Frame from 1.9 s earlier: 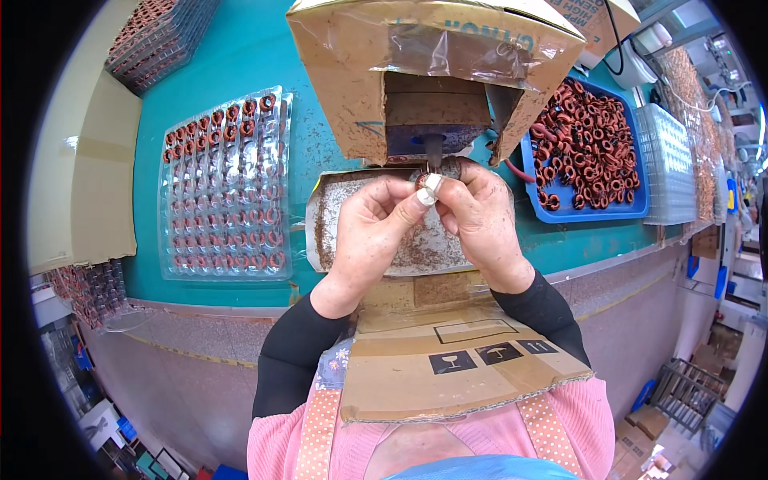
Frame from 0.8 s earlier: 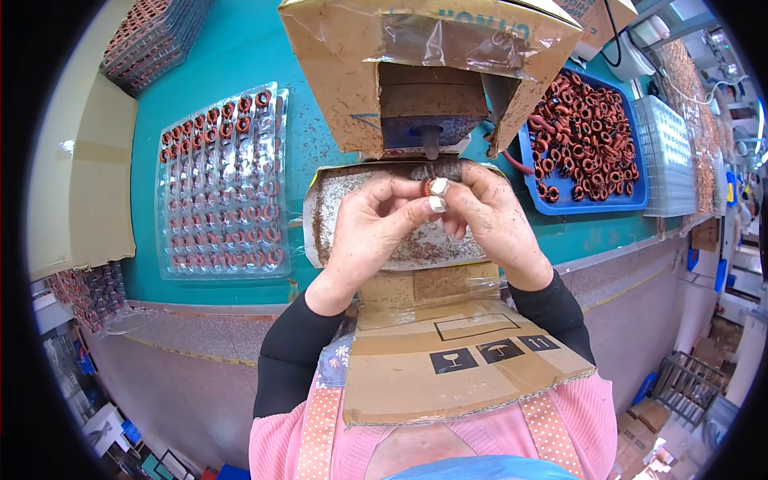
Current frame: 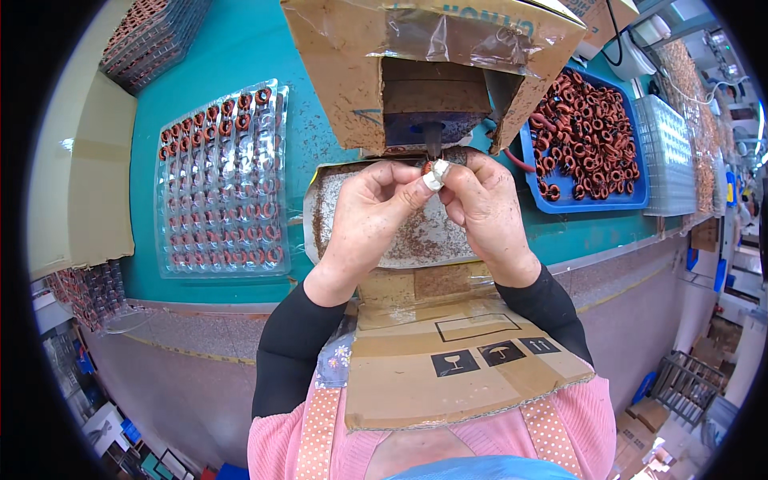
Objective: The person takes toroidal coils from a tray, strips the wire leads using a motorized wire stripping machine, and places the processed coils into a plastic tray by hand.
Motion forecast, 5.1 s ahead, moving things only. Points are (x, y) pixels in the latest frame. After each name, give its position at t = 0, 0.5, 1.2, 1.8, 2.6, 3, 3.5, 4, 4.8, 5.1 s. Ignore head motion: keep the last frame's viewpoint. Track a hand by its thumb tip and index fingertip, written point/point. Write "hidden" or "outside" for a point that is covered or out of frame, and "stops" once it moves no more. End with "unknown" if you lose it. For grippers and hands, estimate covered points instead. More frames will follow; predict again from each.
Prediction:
copper-wound toroidal coil: (431, 169) (425, 182) (423, 178) (423, 218) (259, 114) stops
copper-wound toroidal coil: (553, 192) (553, 192) (553, 192) (553, 192) (564, 184) (556, 196) (418, 212) (431, 184) (430, 175) (430, 167)
left hand: (429, 184)/(430, 179) (423, 198)/(424, 192) (425, 190)/(423, 186) (409, 226)/(402, 219) (260, 114)/(255, 109) (252, 130)/(248, 119) (418, 226)/(409, 208) (432, 201)/(432, 193) (426, 194)/(428, 189) (427, 180)/(428, 178)
right hand: (443, 168)/(442, 184) (437, 177)/(434, 189) (435, 173)/(432, 186) (460, 212)/(446, 209) (556, 188)/(564, 172) (549, 209)/(549, 188) (430, 205)/(425, 187) (439, 180)/(434, 187) (441, 173)/(438, 184) (443, 165)/(431, 171)

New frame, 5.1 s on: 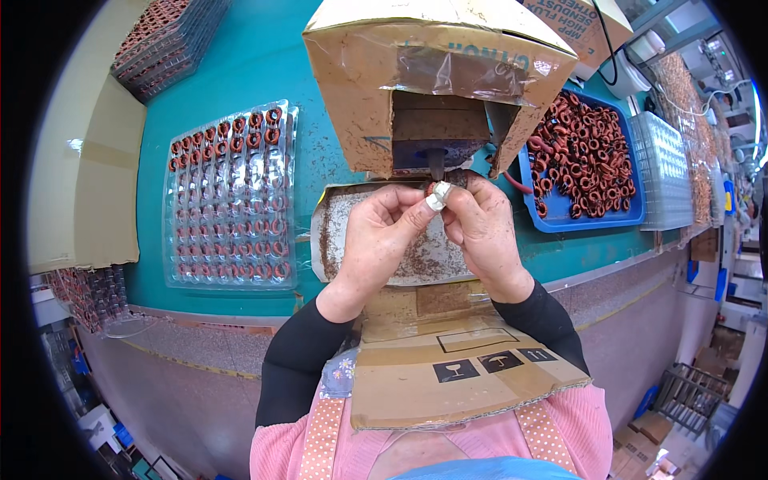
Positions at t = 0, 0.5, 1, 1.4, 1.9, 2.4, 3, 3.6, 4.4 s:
copper-wound toroidal coil: (434, 190) (433, 206) (427, 189) (429, 192) (434, 206) (434, 205) (435, 192) (428, 196) (428, 202)
left hand: (431, 202)/(432, 200) (430, 217)/(432, 212) (425, 207)/(426, 202) (428, 212)/(428, 208) (424, 220)/(417, 212) (431, 217)/(431, 208) (432, 203)/(431, 197) (425, 211)/(425, 204) (428, 216)/(428, 209)
right hand: (446, 188)/(434, 193) (444, 196)/(437, 205) (438, 186)/(427, 191) (440, 189)/(430, 194) (435, 208)/(428, 215) (444, 201)/(435, 207) (445, 189)/(436, 194) (438, 195)/(433, 199) (439, 198)/(432, 203)

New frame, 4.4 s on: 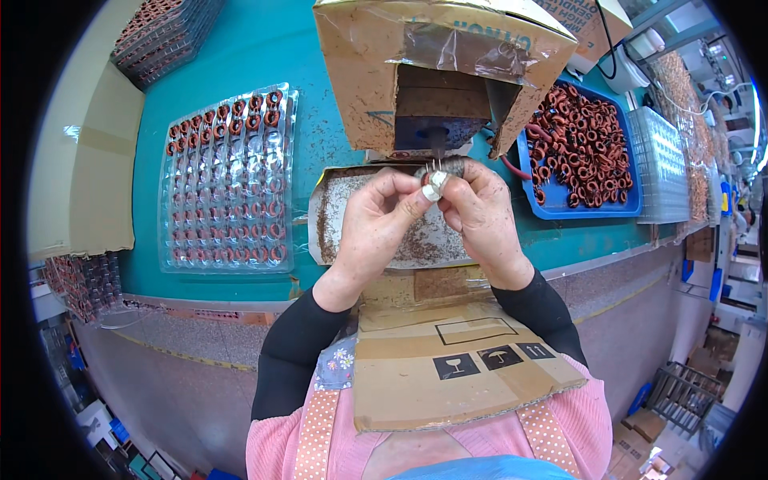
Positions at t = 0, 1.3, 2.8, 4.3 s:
copper-wound toroidal coil: (430, 180) (265, 139) (271, 136) (271, 136)
copper-wound toroidal coil: hidden hidden (435, 217) (435, 169)
left hand: (429, 196)/(428, 189) (267, 137)/(260, 133) (426, 222)/(427, 209) (431, 180)/(431, 178)
right hand: (440, 178)/(433, 184) (558, 159)/(568, 134) (430, 233)/(454, 221) (445, 168)/(440, 175)

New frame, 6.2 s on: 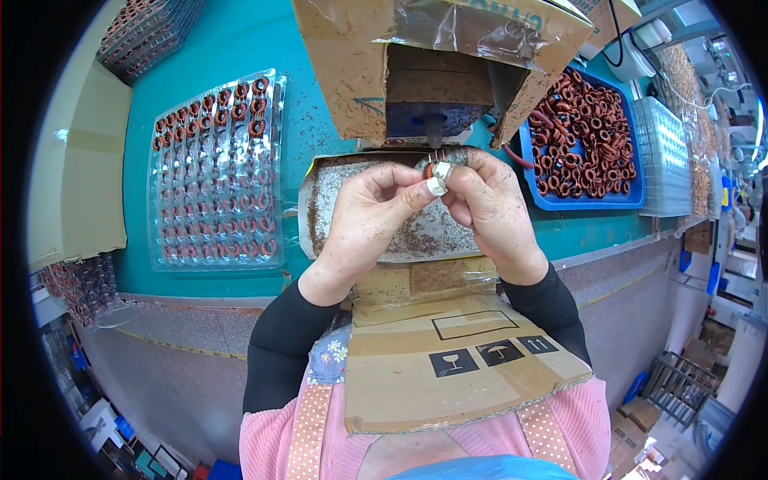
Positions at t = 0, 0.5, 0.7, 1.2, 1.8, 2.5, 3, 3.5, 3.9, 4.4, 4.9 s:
copper-wound toroidal coil: (432, 173) (432, 160) (432, 163) (426, 164) (426, 166) (255, 165) (239, 130) stops
copper-wound toroidal coil: hidden hidden hidden hidden hidden hidden (563, 170) (455, 219) (423, 193) (433, 173) (429, 160)
left hand: (431, 190)/(432, 182) (426, 174)/(427, 168) (426, 181)/(428, 172) (422, 182)/(422, 174) (423, 184)/(423, 176) (250, 176)/(247, 164) (236, 131)/(228, 127) (408, 227)/(407, 205) (423, 206)/(420, 194) (429, 187)/(432, 182) (426, 171)/(426, 167)
right hand: (444, 169)/(436, 175) (444, 157)/(432, 166) (443, 162)/(437, 169) (437, 162)/(432, 173) (437, 162)/(428, 170) (557, 169)/(567, 146) (567, 169)/(572, 161) (461, 207)/(462, 193) (439, 195)/(430, 186) (444, 167)/(437, 173) (441, 159)/(435, 164)

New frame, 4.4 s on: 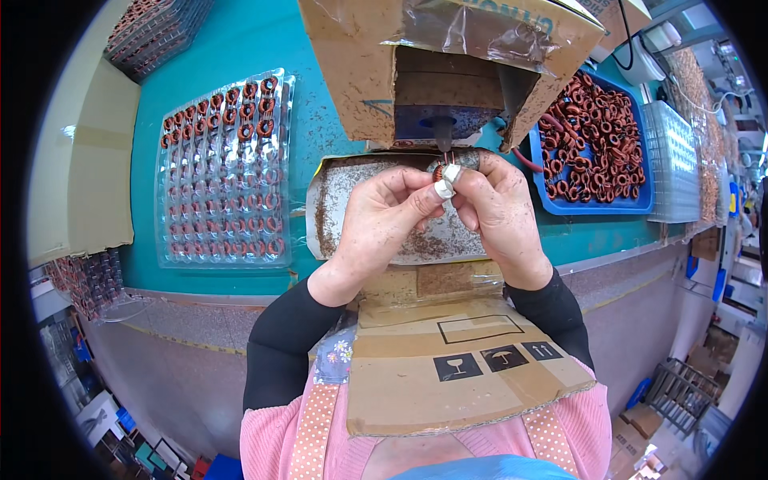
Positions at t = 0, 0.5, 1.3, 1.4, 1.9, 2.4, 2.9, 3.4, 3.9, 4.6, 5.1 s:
copper-wound toroidal coil: (442, 175) (438, 162) (433, 163) (434, 163) (440, 179) (440, 175) (441, 167) (438, 171) (434, 163) (435, 177) (322, 180)
left hand: (438, 190)/(441, 185) (435, 174)/(435, 170) (429, 177)/(431, 172) (429, 177)/(432, 172) (429, 193)/(421, 180) (440, 190)/(441, 184) (437, 180)/(437, 175) (436, 185)/(437, 180) (429, 178)/(430, 171) (433, 193)/(435, 185) (312, 190)/(310, 180)
right hand: (453, 169)/(446, 176) (451, 161)/(444, 166) (445, 159)/(433, 166) (446, 158)/(434, 165) (441, 181)/(437, 188) (452, 173)/(450, 182) (454, 163)/(445, 172) (452, 168)/(445, 176) (445, 162)/(442, 175) (446, 173)/(439, 177) (544, 186)/(538, 174)

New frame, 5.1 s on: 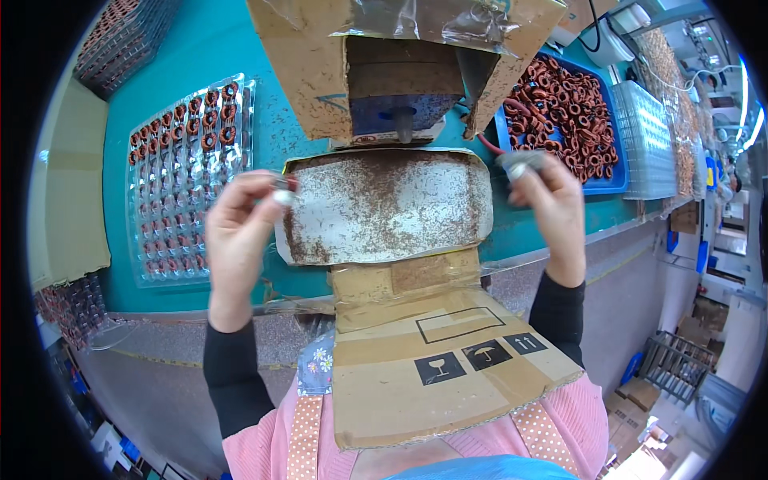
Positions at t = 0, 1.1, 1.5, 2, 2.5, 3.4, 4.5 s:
copper-wound toroidal coil: (289, 186) (190, 149) stops
copper-wound toroidal coil: hidden (434, 215) (410, 185) (408, 170) (408, 168) (401, 162) (401, 172)
left hand: (280, 197)/(278, 188) (362, 219)/(359, 202) (408, 200)/(406, 194) (407, 186)/(409, 182) (406, 186)/(407, 179) (399, 178)/(399, 173) (403, 190)/(395, 188)
right hand: (516, 174)/(509, 162) (438, 212)/(427, 180) (419, 182)/(409, 186) (419, 165)/(412, 174) (419, 163)/(411, 169) (410, 159)/(406, 171) (415, 168)/(407, 181)

